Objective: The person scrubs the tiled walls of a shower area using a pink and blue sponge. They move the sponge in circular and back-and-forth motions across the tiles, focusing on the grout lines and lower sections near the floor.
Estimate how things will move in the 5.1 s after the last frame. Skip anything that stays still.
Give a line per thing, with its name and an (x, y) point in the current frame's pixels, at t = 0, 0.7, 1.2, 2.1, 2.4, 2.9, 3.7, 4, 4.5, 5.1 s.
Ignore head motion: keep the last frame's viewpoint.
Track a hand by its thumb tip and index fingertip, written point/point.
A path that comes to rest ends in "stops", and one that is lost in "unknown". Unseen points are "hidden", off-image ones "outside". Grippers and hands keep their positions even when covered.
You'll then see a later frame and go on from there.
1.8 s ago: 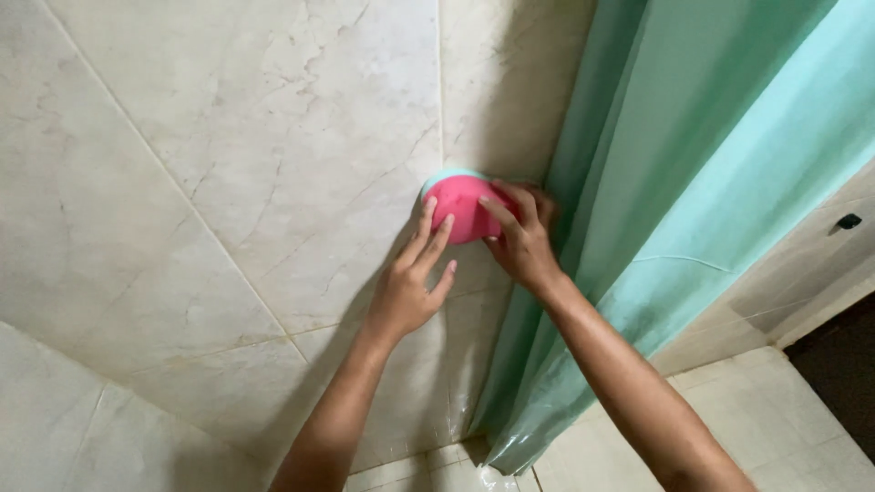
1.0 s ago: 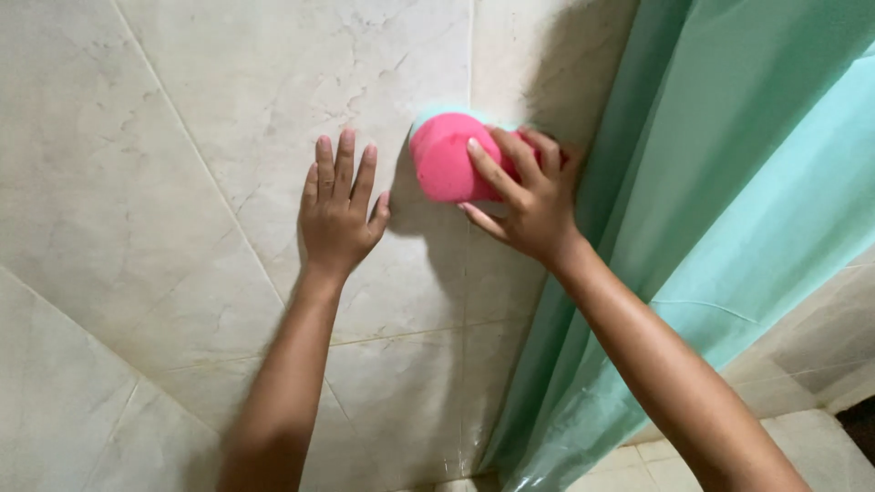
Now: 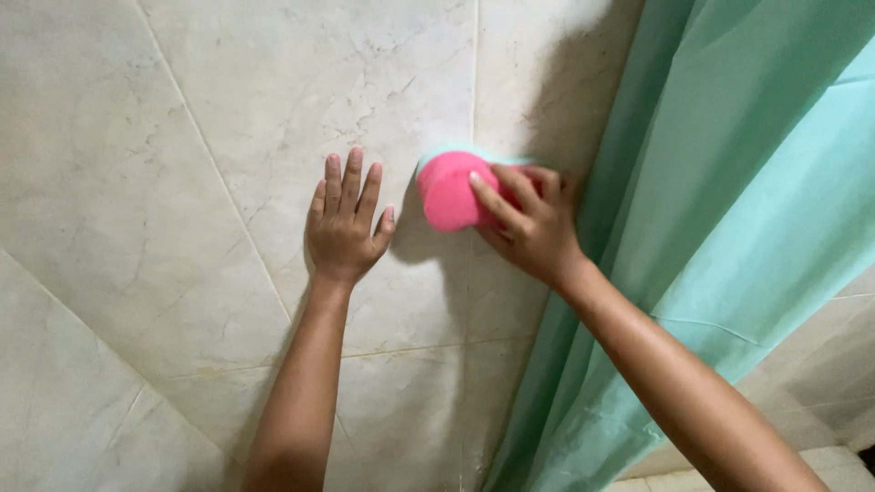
pink and blue sponge: (489, 189) (473, 179) (462, 170) (450, 142) (439, 234) (452, 152) (438, 206) (407, 143) (336, 254) (227, 205)
left hand: (387, 208)/(376, 163) (388, 207)/(377, 163) (382, 207)/(369, 162) (373, 208)/(363, 158) (363, 203)/(362, 158) (362, 204)/(364, 157) (356, 199)/(353, 154) (341, 225)/(329, 177) (202, 252)/(164, 203) (185, 256)/(124, 197)
right hand: (475, 223)/(471, 182) (466, 201)/(453, 167) (453, 195)/(440, 157) (445, 169)/(437, 124) (443, 253)/(423, 232) (451, 177)/(441, 137) (439, 219)/(418, 196) (398, 169)/(382, 123) (344, 264)/(296, 253) (236, 220)/(187, 192)

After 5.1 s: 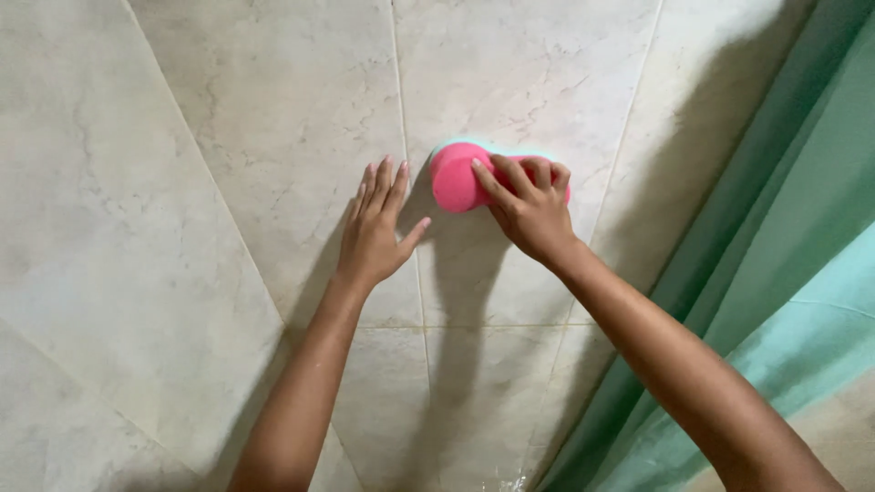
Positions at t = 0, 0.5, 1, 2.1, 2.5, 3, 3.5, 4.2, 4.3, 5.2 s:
pink and blue sponge: (496, 178) (481, 202) (466, 181) (459, 151) (454, 180) (448, 137) (441, 181) (426, 179) (426, 202) (406, 189)
left hand: (425, 222)/(403, 162) (428, 232)/(425, 165) (428, 224)/(424, 145) (418, 188)/(421, 129) (411, 207)/(421, 157) (407, 173)/(410, 113) (401, 212)/(411, 160) (388, 209)/(396, 159) (392, 230)/(399, 186) (372, 221)/(366, 174)
right hand: (489, 194)/(477, 161) (503, 223)/(465, 194) (494, 202)/(459, 166) (485, 178)/(474, 130) (484, 199)/(471, 160) (485, 165)/(464, 119) (477, 202)/(457, 168) (463, 204)/(443, 167) (461, 223)/(443, 190) (442, 214)/(419, 171)

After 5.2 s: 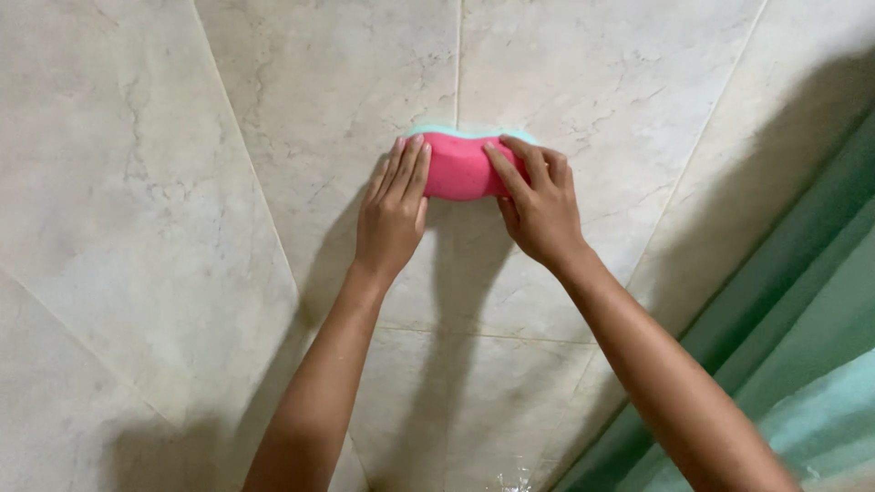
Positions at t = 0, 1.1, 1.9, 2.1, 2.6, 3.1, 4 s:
pink and blue sponge: (468, 164) (443, 199) (331, 175) (322, 175) (355, 286) (362, 295) (437, 329)
left hand: (425, 196)/(426, 144) (413, 220)/(388, 181) (301, 198)/(269, 161) (295, 202)/(268, 159) (338, 307)/(320, 279) (345, 313)/(332, 287) (417, 347)/(396, 320)
right hand: (504, 195)/(487, 146) (462, 221)/(478, 183) (370, 200)/(359, 157) (360, 197)/(345, 158) (387, 301)/(371, 276) (392, 307)/(383, 286) (455, 342)/(460, 316)

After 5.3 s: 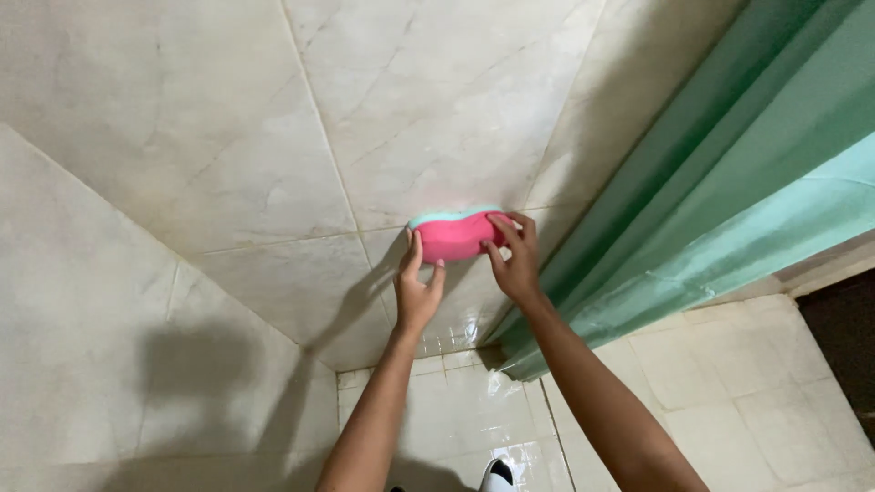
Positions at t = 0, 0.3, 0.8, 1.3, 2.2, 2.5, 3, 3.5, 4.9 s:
pink and blue sponge: (459, 234) (501, 203) (552, 239) (571, 245) (527, 246) (537, 237) (557, 189) (543, 193) (544, 208)
left hand: (439, 262)/(416, 230) (480, 242)/(453, 201) (531, 269)/(513, 233) (552, 274)/(533, 238) (507, 275)/(487, 240) (512, 270)/(493, 230) (540, 220)/(517, 182) (529, 209)/(509, 190) (519, 228)/(506, 197)
right hand: (484, 244)/(490, 217) (529, 213)/(541, 184) (571, 245)/(577, 224) (587, 252)/(594, 228) (539, 263)/(554, 230) (547, 254)/(564, 218) (567, 208)/(594, 169) (553, 216)/(581, 178) (556, 228)/(574, 198)

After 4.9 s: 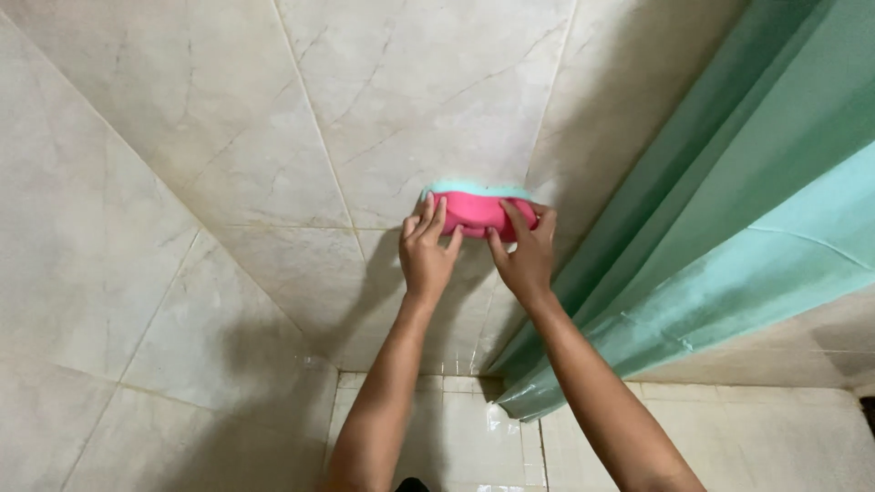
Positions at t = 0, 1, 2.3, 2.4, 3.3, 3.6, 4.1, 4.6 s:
pink and blue sponge: (479, 210) (383, 219) (358, 192) (357, 193) (310, 176) (258, 162) (217, 185) (196, 206)
left hand: (458, 229)/(443, 198) (361, 235)/(343, 205) (357, 239)/(335, 201) (351, 229)/(333, 197) (285, 201)/(256, 166) (239, 183)/(197, 142) (199, 207)/(166, 179) (181, 224)/(158, 199)
right hand: (489, 230)/(505, 203) (398, 236)/(405, 210) (341, 220)/(391, 174) (343, 217)/(387, 170) (333, 202)/(331, 162) (284, 186)/(275, 145) (238, 207)/(219, 171) (220, 222)/(200, 192)

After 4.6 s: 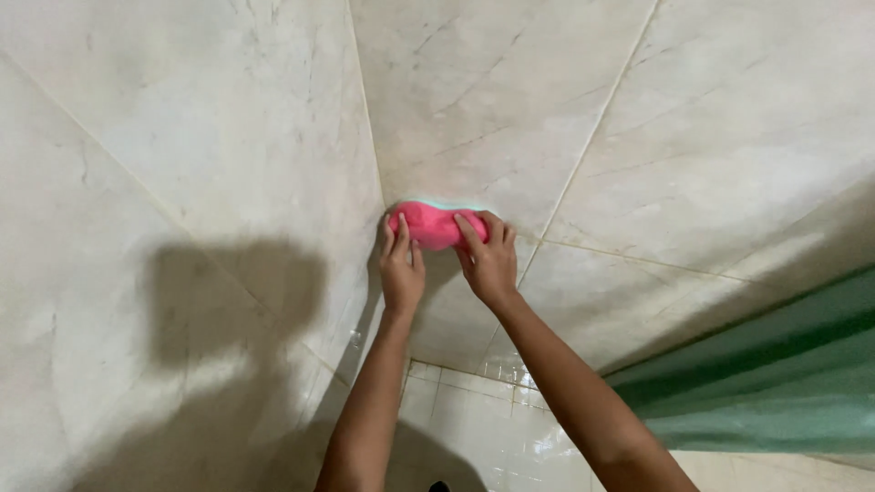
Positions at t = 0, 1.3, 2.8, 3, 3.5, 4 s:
pink and blue sponge: (439, 225) (447, 250) (463, 266) (471, 236) (507, 274) (563, 239)
left hand: (414, 239)/(402, 211) (422, 262)/(389, 238) (440, 277)/(432, 255) (446, 249)/(439, 224) (482, 284)/(479, 263) (537, 257)/(533, 231)
right hand: (457, 246)/(457, 215) (464, 269)/(466, 244) (483, 278)/(490, 255) (496, 253)/(505, 228) (529, 292)/(530, 265) (588, 260)/(601, 232)

